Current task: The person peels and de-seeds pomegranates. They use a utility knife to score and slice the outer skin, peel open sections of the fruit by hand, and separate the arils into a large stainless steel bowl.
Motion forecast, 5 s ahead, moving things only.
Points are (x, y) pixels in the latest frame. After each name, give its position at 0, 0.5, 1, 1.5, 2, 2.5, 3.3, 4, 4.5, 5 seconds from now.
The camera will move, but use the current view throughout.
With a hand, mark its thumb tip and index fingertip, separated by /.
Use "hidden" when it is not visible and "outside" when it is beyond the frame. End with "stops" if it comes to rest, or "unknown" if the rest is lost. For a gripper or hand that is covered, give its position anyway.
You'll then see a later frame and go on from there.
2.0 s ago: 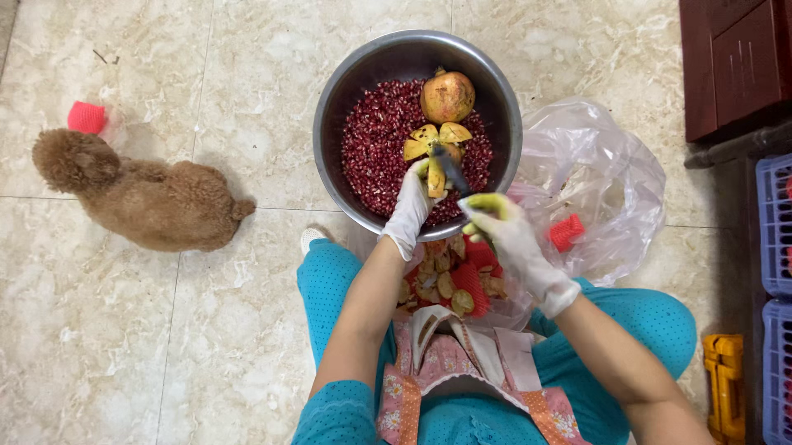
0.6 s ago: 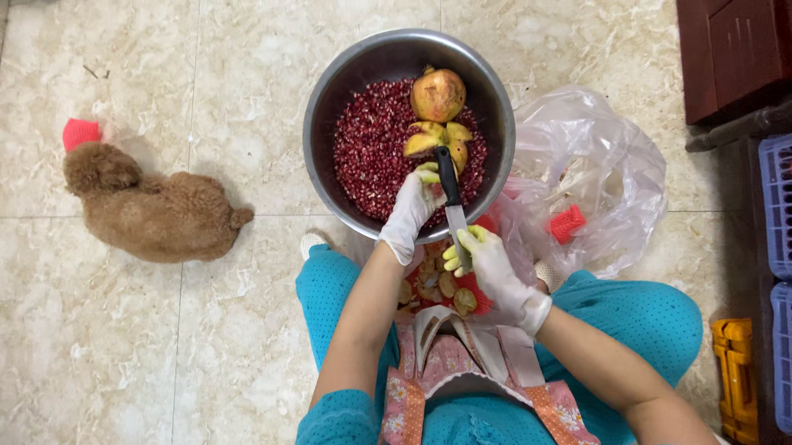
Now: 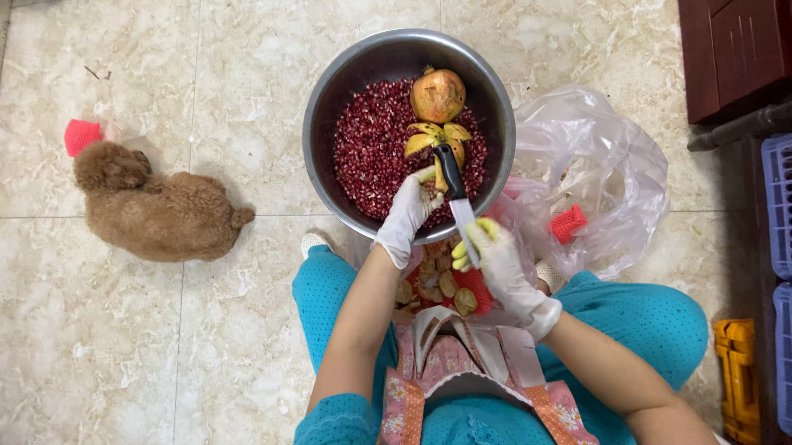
black-handled knife: (459, 201) (446, 191) (446, 180) (436, 196) (433, 198) (472, 162) (467, 159) (443, 186) (443, 182) (447, 175)
split-open yellow pomegranate: (439, 148) (428, 150) (427, 144) (419, 150) (423, 149) (420, 143) (421, 137) (424, 152) (419, 152) (409, 150)
left hand: (434, 162)/(444, 161) (408, 154)/(415, 152) (410, 163)/(417, 160) (404, 150)/(415, 146) (405, 157)/(414, 149) (408, 156)/(414, 149) (403, 154)/(411, 149) (422, 149)/(425, 151) (409, 171)/(411, 156) (407, 177)/(403, 145)
right hand: (471, 220)/(461, 226) (454, 210)/(445, 217) (454, 207)/(442, 212) (445, 216)/(437, 221) (447, 216)/(440, 220) (456, 209)/(447, 209) (456, 211)/(449, 214) (458, 208)/(449, 213) stops

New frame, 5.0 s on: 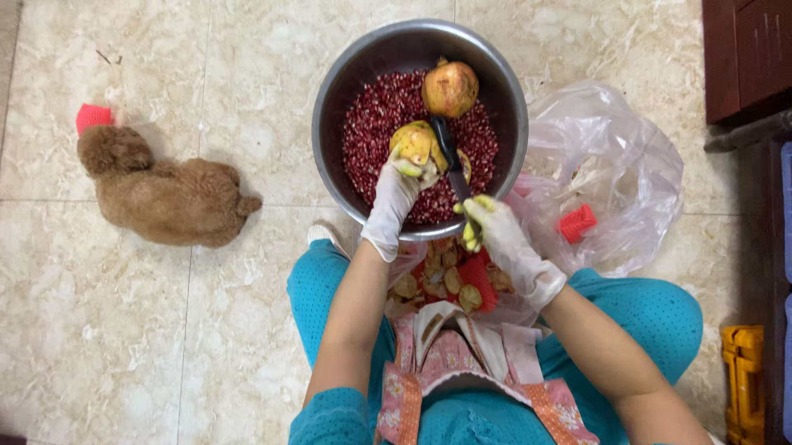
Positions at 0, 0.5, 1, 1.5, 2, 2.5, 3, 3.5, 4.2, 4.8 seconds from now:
black-handled knife: (455, 173) (494, 168) (445, 175) (437, 190) (446, 190) (447, 184) (495, 140) (446, 180) (442, 184) (448, 176)
left hand: (415, 174)/(413, 141) (405, 151)/(418, 146) (402, 153)/(416, 145) (406, 152)/(419, 144) (414, 156)/(422, 145) (404, 142)/(427, 143) (416, 152)/(422, 141) stops
right hand: (469, 203)/(458, 214) (464, 215)/(457, 219) (453, 221)/(444, 223) (455, 218)/(449, 223) (461, 217)/(453, 223) (468, 210)/(458, 214) (481, 200)/(473, 205) (461, 206)/(450, 214) (456, 213)/(448, 217) (461, 214)/(452, 217)

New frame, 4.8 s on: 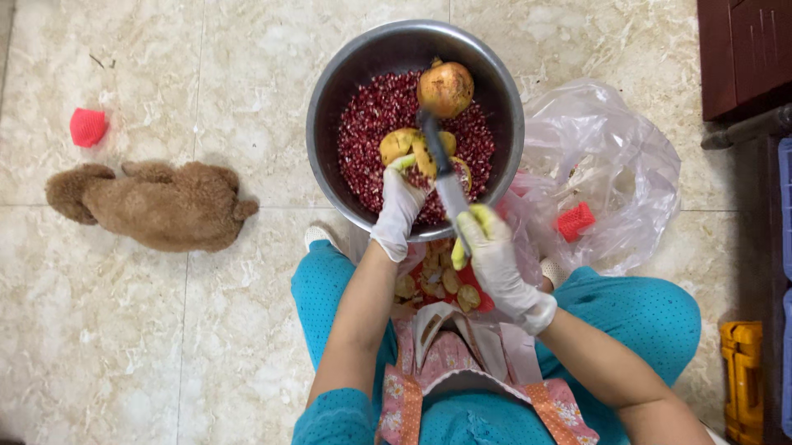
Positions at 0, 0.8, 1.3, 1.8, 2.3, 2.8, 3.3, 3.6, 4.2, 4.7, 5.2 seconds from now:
black-handled knife: (445, 178) (444, 184) (470, 153) (457, 176) (431, 200) (456, 175) (464, 174) (471, 170) (467, 171) (472, 160) (484, 169)
split-open yellow pomegranate: (416, 150) (417, 143) (421, 146) (423, 148) (408, 152) (412, 145) (411, 144) (417, 139) (419, 138) (424, 134) (428, 144)
left hand: (410, 156)/(416, 148) (397, 141)/(422, 151) (413, 150)/(416, 143) (424, 170)/(419, 143) (405, 154)/(415, 145) (403, 153)/(411, 147) (403, 152)/(413, 147) (412, 162)/(416, 151) (417, 161)/(416, 151) (408, 151)/(419, 152) (429, 156)/(409, 137)
right hand: (459, 216)/(450, 219) (457, 213)/(450, 217) (479, 198)/(467, 196) (469, 203)/(458, 209) (443, 233)/(435, 239) (452, 229)/(443, 228) (456, 233)/(445, 230) (456, 230)/(448, 230) (471, 225)/(455, 225) (472, 217)/(461, 217) (502, 197)/(491, 203)

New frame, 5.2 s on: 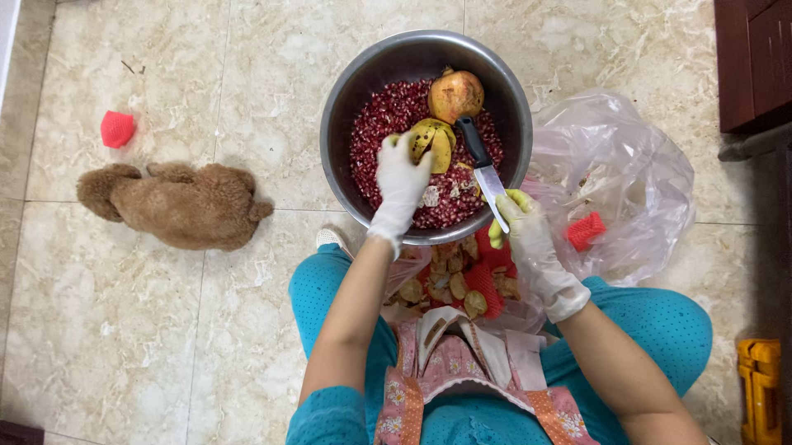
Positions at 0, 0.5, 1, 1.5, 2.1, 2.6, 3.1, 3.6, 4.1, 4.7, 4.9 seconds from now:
black-handled knife: (484, 168) (517, 129) (486, 154) (560, 197) (550, 188) (546, 176) (539, 173) (529, 180) (525, 180) (517, 180) (530, 173)
split-open yellow pomegranate: (431, 143) (444, 146) (431, 163) (451, 181) (446, 180) (442, 182) (439, 184) (437, 183) stops
left hand: (432, 155)/(413, 136) (430, 138)/(420, 94) (416, 170)/(400, 131) (440, 189)/(447, 174) (443, 177)/(443, 171) (439, 181)/(442, 170) (435, 180)/(437, 174) (433, 182)/(433, 175) stops
right hand: (501, 197)/(490, 203) (498, 192)/(482, 190) (495, 193)/(487, 196) (493, 187)/(504, 180) (483, 188)/(490, 182) (482, 182)/(488, 175) (477, 180)/(473, 179) stops

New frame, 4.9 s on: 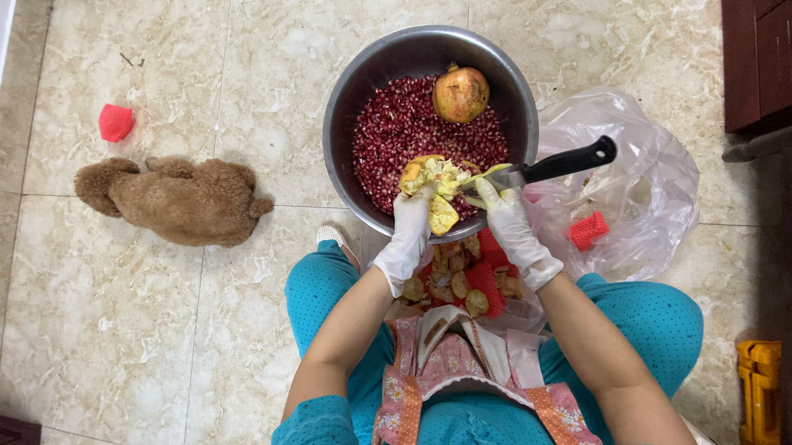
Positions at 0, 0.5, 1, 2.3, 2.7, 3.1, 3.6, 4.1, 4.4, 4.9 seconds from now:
black-handled knife: (532, 173) (543, 172) (552, 166) (536, 173) (588, 173) (548, 185) (550, 159) (564, 163) (584, 178) (564, 190)
split-open yellow pomegranate: (434, 187) (433, 184) (436, 186) (443, 198) (451, 201) (465, 230) (468, 228) (464, 226) (454, 279) (424, 296)
left hand: (432, 183)/(432, 176) (430, 181)/(430, 175) (429, 185)/(427, 176) (442, 188)/(445, 186) (439, 175)/(460, 179) (462, 201)/(475, 213) (466, 213)/(462, 213) (453, 204)/(472, 212) (465, 274)/(469, 257) (463, 170)/(442, 160)
right hand: (479, 183)/(477, 180) (491, 179)/(487, 174) (500, 168)/(497, 169) (481, 181)/(483, 175) (510, 163)/(510, 158) (483, 179)/(487, 174) (489, 175)/(482, 173) (498, 168)/(493, 163) (516, 180)/(511, 175) (513, 198)/(508, 194)

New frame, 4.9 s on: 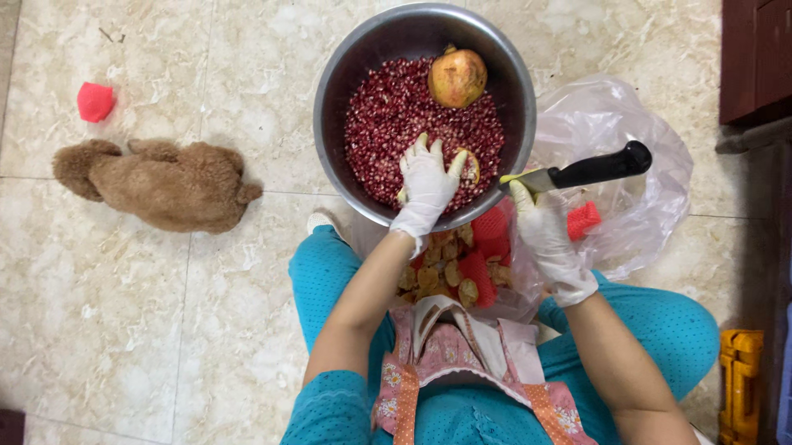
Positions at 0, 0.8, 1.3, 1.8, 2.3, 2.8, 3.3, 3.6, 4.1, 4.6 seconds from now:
black-handled knife: (566, 177) (477, 166) (441, 186) (437, 189) (477, 167) (460, 170) (453, 184) (460, 177) (507, 136) (514, 126)
small pomegranate wedge: (467, 166) (441, 149) (426, 158) (435, 149) (433, 144) (435, 147) (430, 149) (433, 149) (456, 147) (480, 153)
left hand: (463, 156)/(442, 145) (431, 149)/(440, 130) (416, 137)/(431, 135) (416, 134)/(433, 134) (419, 136)/(433, 133) (420, 143)/(428, 136) (423, 142)/(430, 131) (422, 141)/(434, 131) (445, 141)/(448, 138) (426, 139)/(442, 135)
right hand: (514, 185)/(509, 180) (470, 203)/(466, 204) (442, 216)/(439, 217) (449, 217)/(447, 219) (455, 215)/(453, 215) (454, 218)/(452, 213) (457, 216)/(453, 217) (457, 217)/(453, 214) (492, 183)/(498, 160) (492, 157)/(495, 151)

